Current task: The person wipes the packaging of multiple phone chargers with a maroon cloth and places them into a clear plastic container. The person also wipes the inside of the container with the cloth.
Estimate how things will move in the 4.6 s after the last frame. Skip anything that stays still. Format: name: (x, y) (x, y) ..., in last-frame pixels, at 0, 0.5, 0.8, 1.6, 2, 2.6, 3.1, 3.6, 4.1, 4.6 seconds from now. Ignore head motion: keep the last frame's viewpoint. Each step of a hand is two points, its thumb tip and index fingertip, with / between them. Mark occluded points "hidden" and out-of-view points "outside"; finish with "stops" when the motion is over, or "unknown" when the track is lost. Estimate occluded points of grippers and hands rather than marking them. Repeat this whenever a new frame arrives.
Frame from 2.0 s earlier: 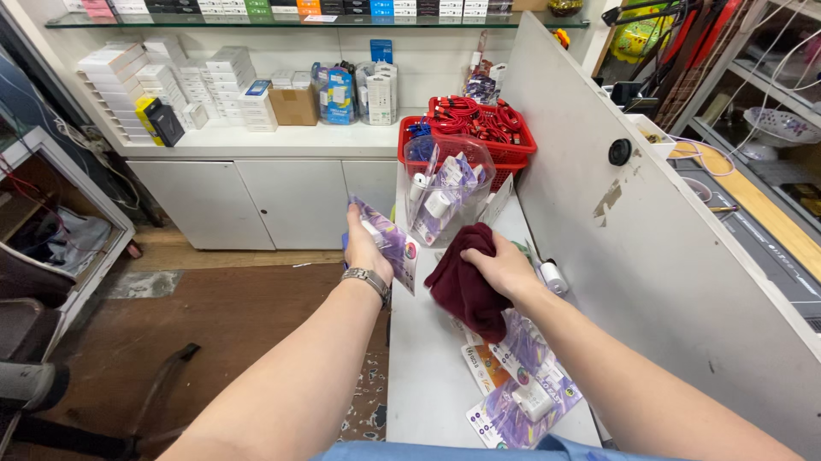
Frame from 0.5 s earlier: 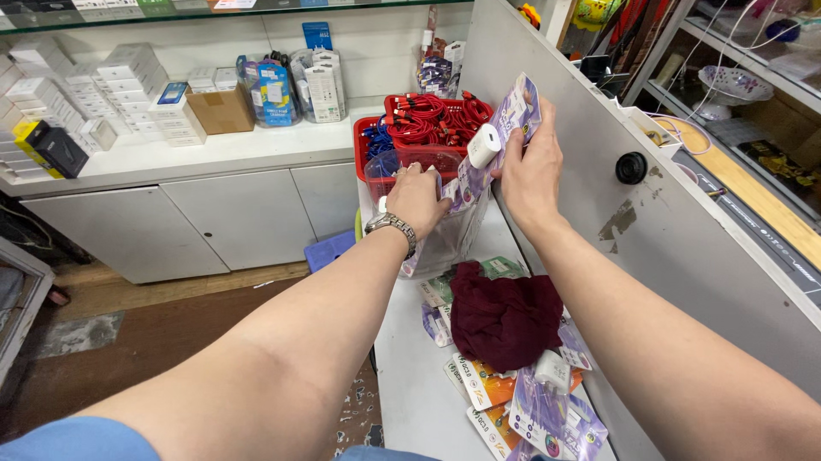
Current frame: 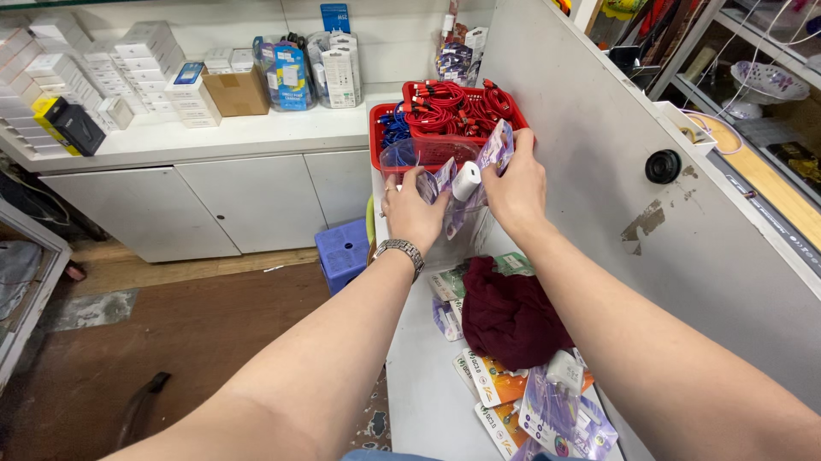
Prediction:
maroon cloth: (511, 315) (511, 315) (511, 315) (511, 315) (511, 315) (522, 304) (623, 302) (586, 358) (557, 320) (564, 333)
purple charger package: (476, 177) (478, 160) (461, 183) (447, 195) (473, 208) (473, 208) (473, 208) (473, 208) (473, 208) hidden
purple charger package: (553, 397) (553, 397) (553, 397) (553, 397) (553, 397) (553, 397) (562, 382) (554, 401) (531, 376) (508, 383)
left hand: (448, 195)/(420, 166) (438, 195)/(417, 166) (444, 197)/(418, 165) (446, 202)/(414, 168) (443, 219)/(423, 190) (480, 321)/(468, 324) (546, 367)/(519, 363) (549, 332)/(556, 321) (531, 372)/(531, 324) (512, 380)/(508, 329)
right hand: (492, 163)/(513, 138) (503, 147)/(513, 120) (466, 174)/(477, 160) (457, 195)/(468, 189) (495, 194)/(500, 181) (540, 299)/(553, 266) (630, 289)/(651, 270) (578, 348)/(592, 299) (558, 297)/(534, 270) (548, 309)/(538, 280)

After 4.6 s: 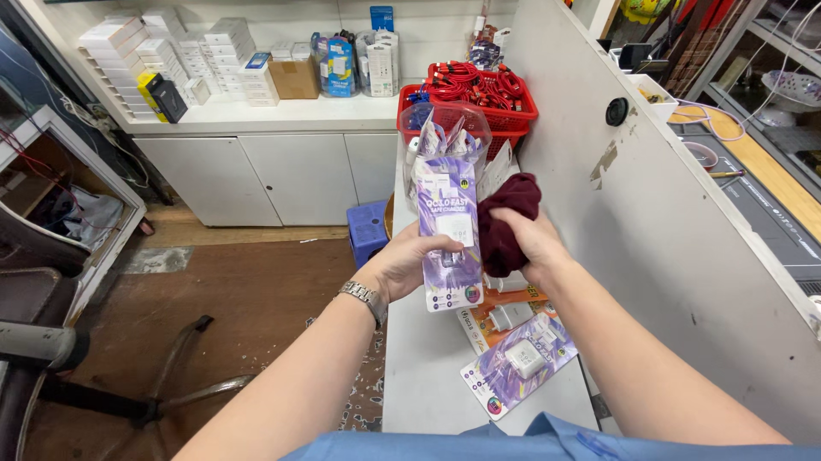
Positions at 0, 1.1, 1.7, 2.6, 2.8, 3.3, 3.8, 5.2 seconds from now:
maroon cloth: (507, 224) (499, 209) (488, 219) (494, 230) (514, 232) (505, 267) stops
purple charger package: (449, 233) (453, 211) (444, 208) (417, 187) (410, 194) (469, 179) (521, 64) (500, 79)
left hand: (458, 247)/(466, 222) (466, 182)/(436, 170) (444, 174)/(419, 183) (427, 165)/(399, 165) (420, 172)/(397, 173) (465, 182)/(454, 157) (457, 151)/(467, 145) (471, 142)/(468, 146)
right hand: (495, 205)/(497, 194) (508, 173)/(467, 179) (488, 184)/(454, 190) (483, 210)/(485, 209) (490, 245)/(522, 226) (500, 156)/(502, 155) (553, 56)/(568, 31) (527, 82)/(553, 54)

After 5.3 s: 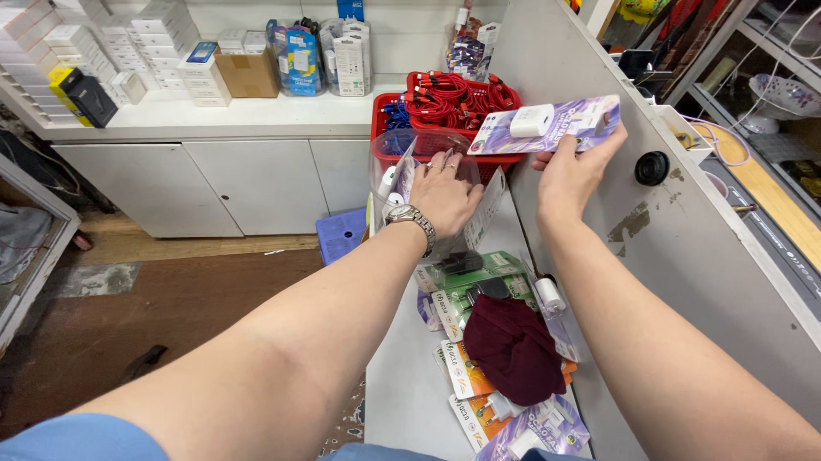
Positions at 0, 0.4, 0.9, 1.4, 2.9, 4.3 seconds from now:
purple charger package: (544, 125) (549, 131) (504, 144) (499, 168) (401, 202) (405, 163)
clear plastic container: (421, 190) (422, 183) (414, 197) (370, 242) (382, 278) (399, 189)
left hand: (481, 191)/(468, 196) (507, 199)/(467, 180) (383, 197)/(371, 191) (318, 233)/(326, 231) (374, 231)/(346, 209) (363, 176)/(345, 176)
right hand: (567, 137)/(607, 115) (571, 142)/(613, 123) (540, 163)/(558, 156) (541, 193)/(554, 183) (428, 167)/(430, 155) (457, 182)/(452, 184)

